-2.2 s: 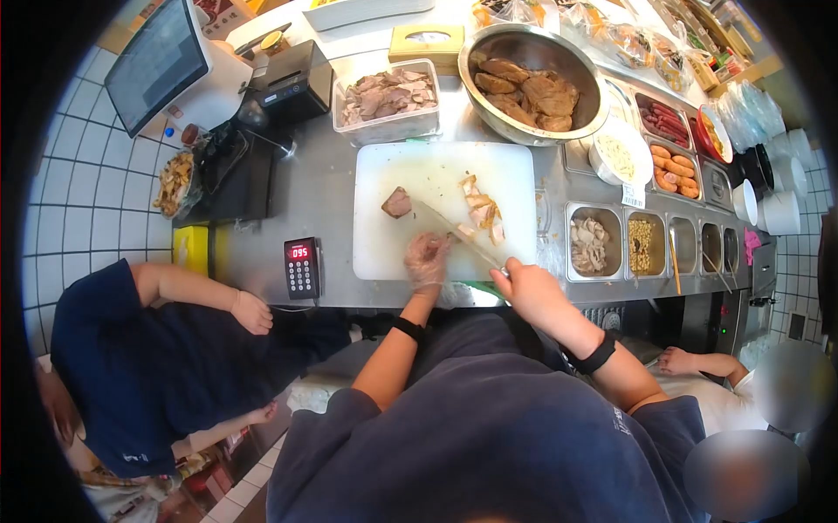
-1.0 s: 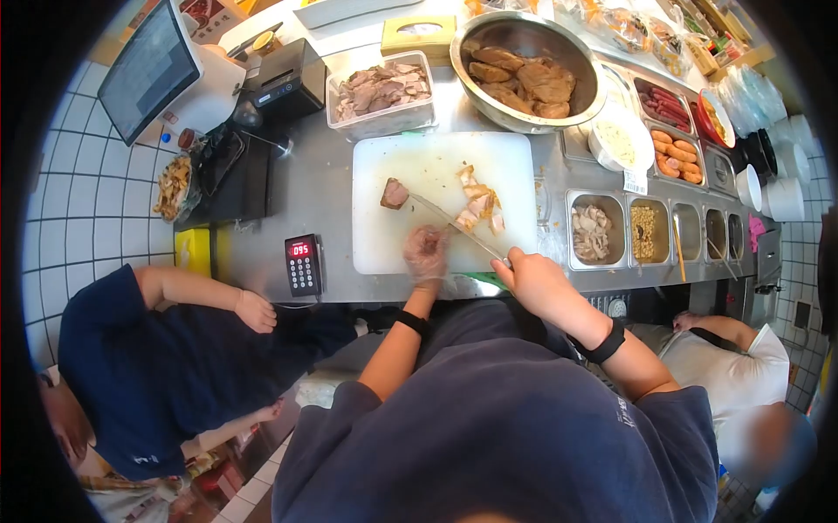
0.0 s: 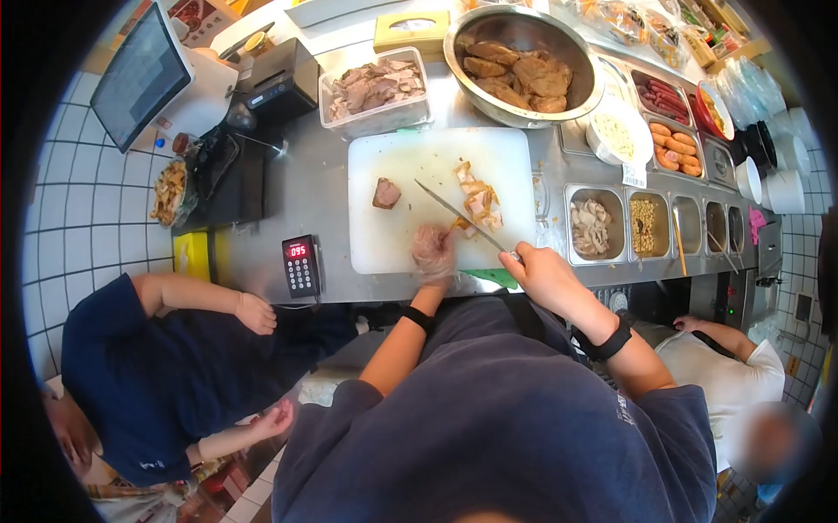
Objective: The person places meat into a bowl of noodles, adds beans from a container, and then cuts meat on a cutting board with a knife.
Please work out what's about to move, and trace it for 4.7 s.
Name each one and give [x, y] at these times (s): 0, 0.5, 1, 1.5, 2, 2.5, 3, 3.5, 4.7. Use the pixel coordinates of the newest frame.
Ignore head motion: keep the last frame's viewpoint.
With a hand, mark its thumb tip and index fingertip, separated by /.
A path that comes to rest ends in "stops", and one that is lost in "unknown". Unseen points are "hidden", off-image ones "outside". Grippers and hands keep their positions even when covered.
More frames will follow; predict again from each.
cleaver with wooden handle: [465, 220] [462, 229] [458, 203] [478, 205] [455, 220] [446, 222] [444, 196] [438, 204] [423, 193]
left hand: [455, 230]/[445, 235] [449, 236]/[443, 241] [448, 233]/[438, 239] [448, 214]/[436, 227] [441, 232]/[429, 236] [442, 234]/[431, 238] [425, 235]/[413, 245] [439, 231]/[424, 238] [418, 236]/[407, 241]
right hand: [504, 254]/[523, 263] [491, 259]/[511, 262] [495, 235]/[510, 245] [512, 242]/[527, 256] [490, 253]/[507, 267] [475, 257]/[495, 264] [474, 233]/[487, 242] [470, 244]/[486, 262] [443, 230]/[458, 244]

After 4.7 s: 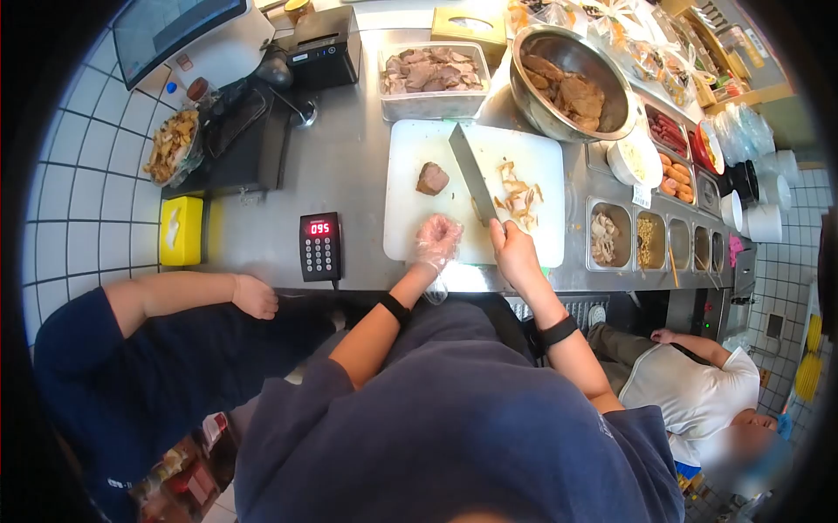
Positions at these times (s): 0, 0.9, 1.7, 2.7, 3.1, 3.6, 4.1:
cleaver with wooden handle: [477, 183] [486, 185] [520, 185] [505, 186] [499, 179] [497, 181] [503, 187]
left hand: [459, 227]/[448, 230] [461, 229]/[452, 234] [470, 218]/[463, 207] [469, 215]/[461, 209] [449, 221]/[447, 218] stops
right hand: [494, 222]/[503, 238] [503, 225]/[510, 238] [533, 226]/[535, 250] [529, 230]/[535, 249] [523, 221]/[525, 238] [522, 221]/[526, 236] [523, 226]/[532, 239]

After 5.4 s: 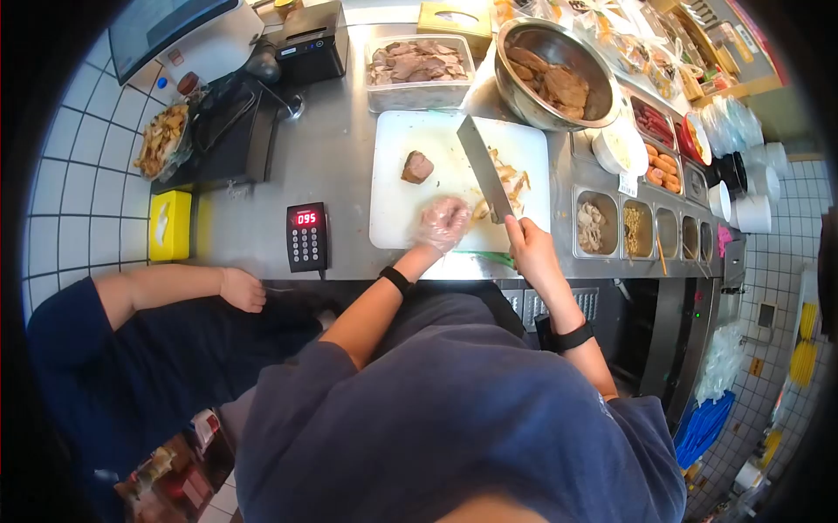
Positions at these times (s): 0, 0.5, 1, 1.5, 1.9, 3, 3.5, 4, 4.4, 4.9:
cleaver with wooden handle: [487, 177] [480, 176] [488, 184] [471, 167] [555, 171] [559, 197] stops
bunch of golden sliced meat: [509, 186] [509, 186] [509, 186] [509, 186] [515, 195] [511, 185] [517, 196] [521, 202] stops
small bunch of meat trimmings: hidden hidden hidden hidden hidden hidden [486, 156] [447, 147] stops
left hand: [462, 210]/[460, 210] [439, 197]/[442, 204] [462, 223]/[451, 219] [431, 217]/[429, 217] [473, 231]/[459, 213] [483, 180]/[477, 174] [507, 178]/[509, 166] [467, 158]/[458, 153] [481, 204]/[480, 189] [474, 190]/[480, 182]
right hand: [509, 220]/[513, 240] [499, 215]/[504, 235] [511, 219]/[514, 243] [496, 195]/[498, 211] [570, 205]/[570, 216] [575, 232]/[570, 244] [575, 232]/[570, 245] [579, 232]/[576, 247] stops

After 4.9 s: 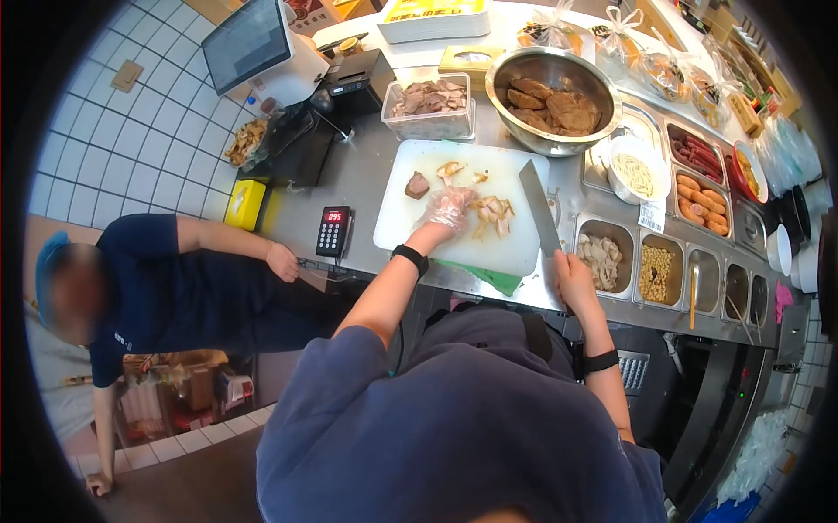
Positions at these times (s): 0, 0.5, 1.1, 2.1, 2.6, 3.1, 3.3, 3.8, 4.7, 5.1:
cleaver with wooden handle: [541, 216] [544, 215] [547, 215] [553, 217] [541, 223] [498, 202] [473, 202] [498, 198] [502, 189] [507, 189]
bunch of golden sliced meat: [492, 214] [492, 214] [493, 213] [491, 210] [496, 214] [476, 194] [439, 184] [411, 195] [442, 221] [462, 218]
left hand: [460, 207]/[467, 200] [476, 196]/[485, 181] [481, 229]/[475, 203] [468, 208]/[468, 195] [487, 208]/[485, 187] [481, 183]/[469, 173] [440, 176]/[449, 170] [389, 201]/[403, 184] [450, 225]/[446, 221] [465, 225]/[467, 222]
right hand: [557, 252]/[559, 271] [559, 251]/[560, 272] [565, 247]/[563, 270] [573, 240]/[568, 263] [562, 246]/[552, 269] [504, 238]/[505, 259] [482, 241]/[492, 255] [506, 241]/[518, 240] [556, 237]/[567, 226] [572, 290]/[584, 282]

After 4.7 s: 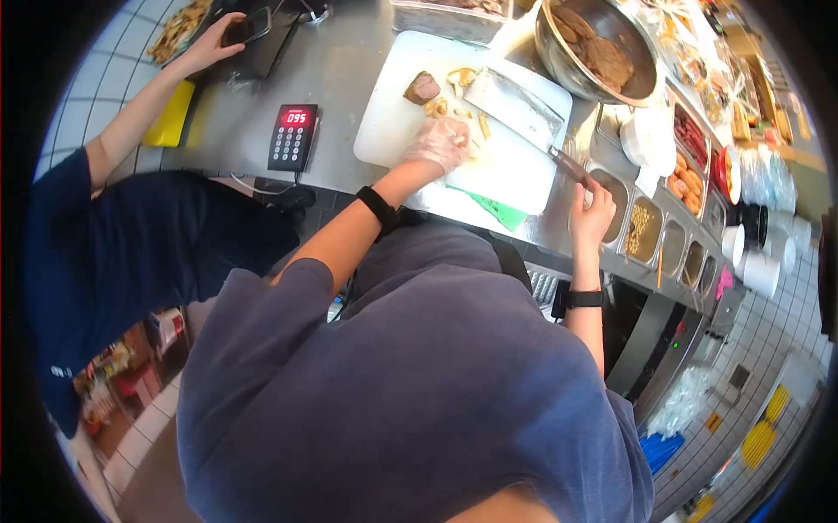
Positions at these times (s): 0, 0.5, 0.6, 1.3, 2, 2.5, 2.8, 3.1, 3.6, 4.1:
bunch of golden sliced meat: [452, 139] [463, 135] [467, 134] [639, 140] stops
handful of pale meat slices: hidden hidden hidden hidden hidden hidden hidden [581, 184] [634, 123] [623, 103]
left hand: [465, 147]/[460, 140] [481, 148]/[484, 146] [483, 142]/[485, 140] [665, 138]/[657, 131] [614, 217]/[614, 203] [603, 199]/[600, 194] [612, 219]/[613, 207] [614, 200]/[612, 196] [668, 141]/[663, 140] [663, 119]/[653, 116]
right hand: [579, 186]/[591, 178] [581, 240]/[592, 234] [594, 244]/[604, 239] [655, 259]/[656, 257] [650, 248]/[650, 248] stops

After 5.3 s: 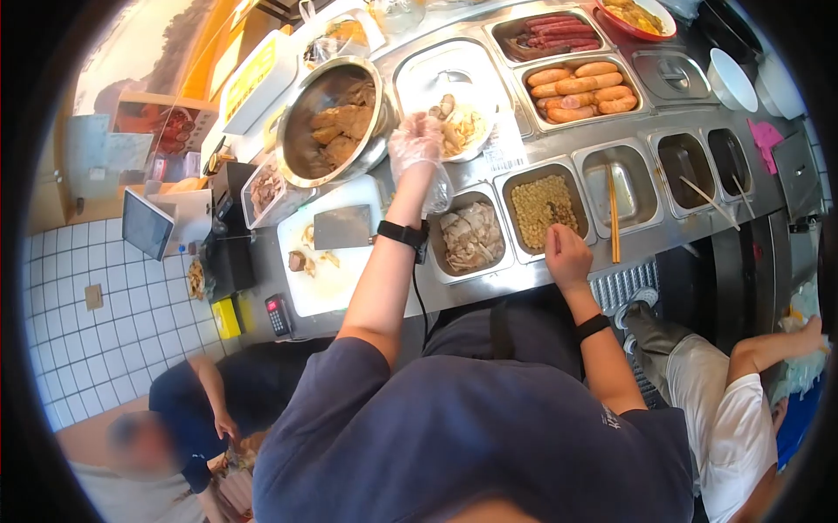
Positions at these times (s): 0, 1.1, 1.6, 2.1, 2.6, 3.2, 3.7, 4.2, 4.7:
handful of yellow beans: hidden [557, 212] [496, 152] [414, 130] hidden hidden hidden hidden hidden
left hand: [435, 119]/[429, 115] [565, 228]/[563, 227] [507, 154]/[509, 143] [409, 109]/[419, 112] [316, 261]/[332, 262] [280, 303]/[296, 305] [279, 308]/[293, 310] [278, 315]/[295, 315] [282, 320]/[296, 320]
right hand: [551, 232]/[554, 230] [565, 232]/[565, 231] [562, 231]/[563, 231] [566, 248]/[558, 231] outside outside outside/[548, 490] [550, 515]/[577, 476] [548, 498]/[574, 452]

